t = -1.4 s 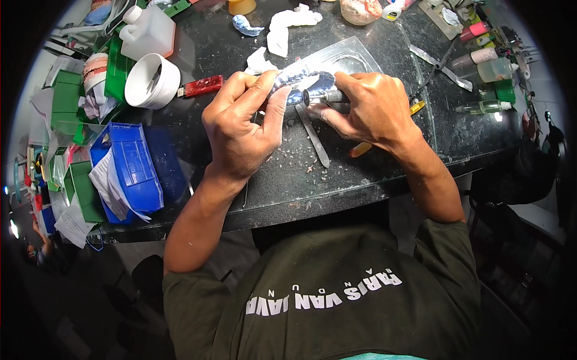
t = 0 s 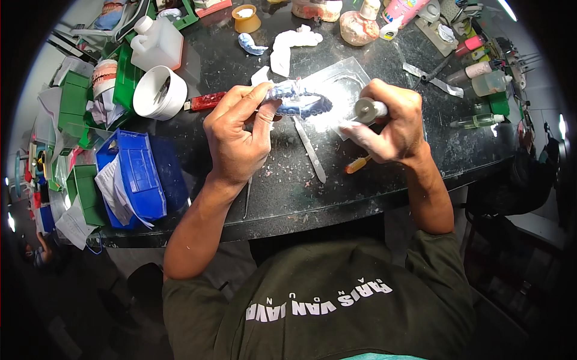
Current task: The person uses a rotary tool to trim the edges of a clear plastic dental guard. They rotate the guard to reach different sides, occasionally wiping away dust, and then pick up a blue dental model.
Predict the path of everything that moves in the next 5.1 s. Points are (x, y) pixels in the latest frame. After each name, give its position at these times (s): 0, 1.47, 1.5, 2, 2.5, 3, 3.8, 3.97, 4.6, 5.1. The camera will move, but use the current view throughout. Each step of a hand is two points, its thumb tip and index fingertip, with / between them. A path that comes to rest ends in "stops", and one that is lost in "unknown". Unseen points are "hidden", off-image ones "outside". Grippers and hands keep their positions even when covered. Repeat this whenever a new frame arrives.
grey rotary tool with cutting disc: (375, 110) (341, 117) (341, 117) (340, 115) (373, 101) (360, 123) (364, 107) (360, 105) (340, 110) (380, 96)
clear bluish dental guard: (302, 100) (319, 134) (318, 134) (321, 134) (313, 128) (308, 105) (308, 114) (307, 115) (309, 124) (312, 116)
left hand: (274, 101)/(274, 84) (280, 133)/(302, 119) (281, 134)/(302, 120) (280, 133)/(305, 123) (277, 125)/(292, 116) (285, 109)/(287, 90) (285, 107)/(295, 116) (282, 106)/(293, 106) (285, 109)/(297, 103) (285, 107)/(287, 97)
right hand: (338, 128)/(363, 106) (340, 134)/(352, 112) (340, 134)/(352, 112) (343, 132)/(355, 111) (360, 112)/(365, 95) (351, 131)/(334, 105) (333, 136)/(348, 107) (331, 137)/(355, 108) (328, 127)/(347, 108) (362, 105)/(358, 91)

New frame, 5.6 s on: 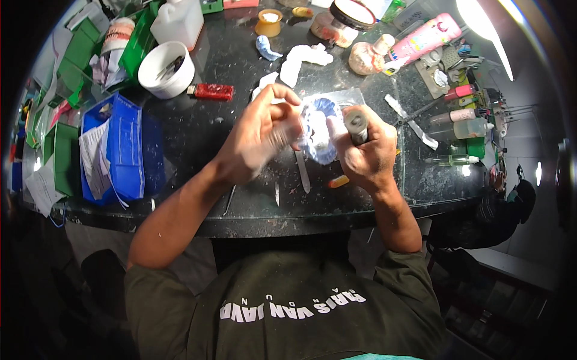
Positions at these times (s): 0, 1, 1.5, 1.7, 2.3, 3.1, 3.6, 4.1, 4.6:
grey rotary tool with cutting disc: (359, 131) (321, 133) (321, 134) (319, 134) (320, 134) (326, 134) (361, 135) (349, 127) (341, 130)
clear bluish dental guard: (320, 130) (306, 122) (307, 124) (304, 123) (306, 124) (300, 119) (314, 128) (307, 125) (312, 130)
left hand: (312, 137)/(305, 113) (287, 119)/(304, 97) (287, 120)/(299, 101) (286, 121)/(299, 101) (288, 124)/(302, 103) (281, 113)/(289, 96) (294, 116)/(301, 106) (292, 126)/(302, 107) (284, 130)/(310, 114)
right hand: (333, 129)/(338, 120) (308, 145)/(335, 131) (305, 147)/(333, 131) (304, 147)/(332, 131) (305, 147)/(334, 133) (307, 145)/(337, 131) (343, 139)/(340, 129) (330, 135)/(351, 131) (326, 141)/(348, 130)

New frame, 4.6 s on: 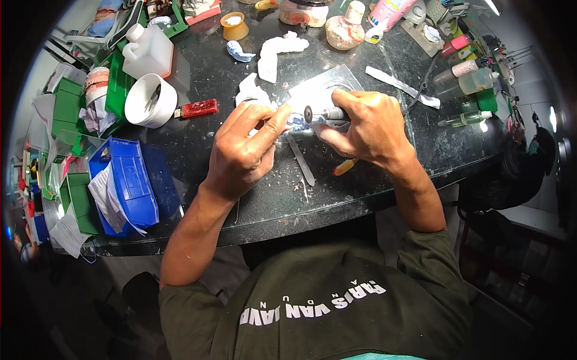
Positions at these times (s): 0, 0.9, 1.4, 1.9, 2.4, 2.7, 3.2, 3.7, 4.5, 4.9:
grey rotary tool with cutting disc: (334, 113) (334, 115) (352, 111) (350, 113) (326, 120) (321, 121) (320, 122) (323, 118) (365, 90) (372, 87)
clear bluish dental guard: (300, 121) (297, 123) (296, 124) (295, 133) (280, 145) (275, 148) (275, 147) (269, 141) (315, 131) (313, 158)
left hand: (273, 128)/(292, 106) (275, 131)/(290, 108) (276, 116)/(281, 107) (282, 125)/(288, 121) (276, 126)/(276, 130) (277, 125)/(276, 127) (277, 124)/(274, 131) (270, 120)/(266, 128) (292, 147)/(296, 109) (289, 152)/(274, 90)
right hand: (321, 129)/(342, 111) (320, 130)/(340, 113) (328, 116)/(331, 109) (331, 121)/(333, 116) (308, 164)/(335, 119) (305, 166)/(332, 119) (302, 164)/(333, 119) (305, 160)/(335, 116) (364, 100)/(365, 89) (374, 98)/(373, 85)

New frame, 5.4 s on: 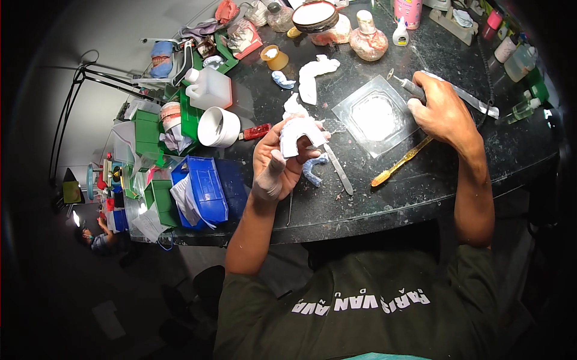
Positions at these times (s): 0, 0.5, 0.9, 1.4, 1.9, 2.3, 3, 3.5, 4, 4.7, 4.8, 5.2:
grey rotary tool with cutting disc: (414, 89) (429, 80) (442, 84) (440, 91) (453, 107) stops
blue and white dental model: (301, 134) (302, 134) (308, 134) (301, 144) (321, 144) (325, 156) (331, 157) (334, 148) (329, 145) (322, 138) (316, 139) (274, 147)
left hand: (274, 156)/(298, 112) (299, 156)/(293, 112) (325, 153)/(290, 119) (329, 160)/(290, 129) (339, 157)/(310, 131) (330, 158)/(317, 151) (338, 169)/(323, 149) (344, 170)/(331, 150) (334, 166)/(326, 147) (328, 160)/(324, 138) (322, 159)/(315, 137) (275, 156)/(267, 143)
right hand: (416, 98)/(421, 90) (431, 90)/(431, 77) (441, 95)/(442, 81) (442, 99)/(446, 88) (343, 148)/(338, 132) (339, 167)/(325, 142) (351, 149)/(328, 123) (351, 144)/(330, 110) (350, 150)/(330, 105) (344, 149)/(328, 110) (341, 148)/(327, 114) (482, 76)/(492, 53)

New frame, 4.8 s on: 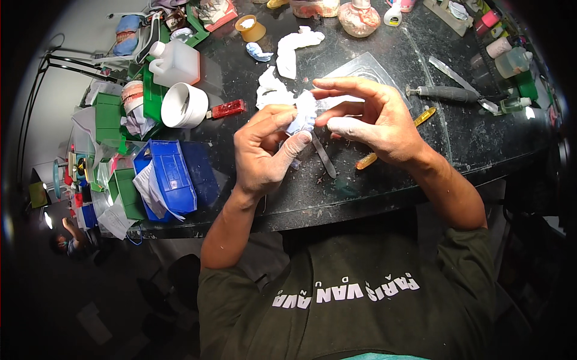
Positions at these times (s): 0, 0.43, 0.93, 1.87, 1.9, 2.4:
blue and white dental model: (304, 113) (252, 122) (249, 135) stops
metal air blow gun with hose: hidden hidden hidden (199, 228) (204, 232) (234, 263)
left hand: (309, 136)/(302, 111) (252, 133)/(243, 117) (208, 184)/(193, 160) (206, 232)/(207, 238) (210, 234)/(213, 240) (232, 254)/(231, 248)
right hand: (334, 124)/(318, 86) (491, 70)/(503, 52) (346, 260)/(339, 251) (250, 228)/(232, 221) (243, 232)/(222, 226) (242, 266)/(237, 265)

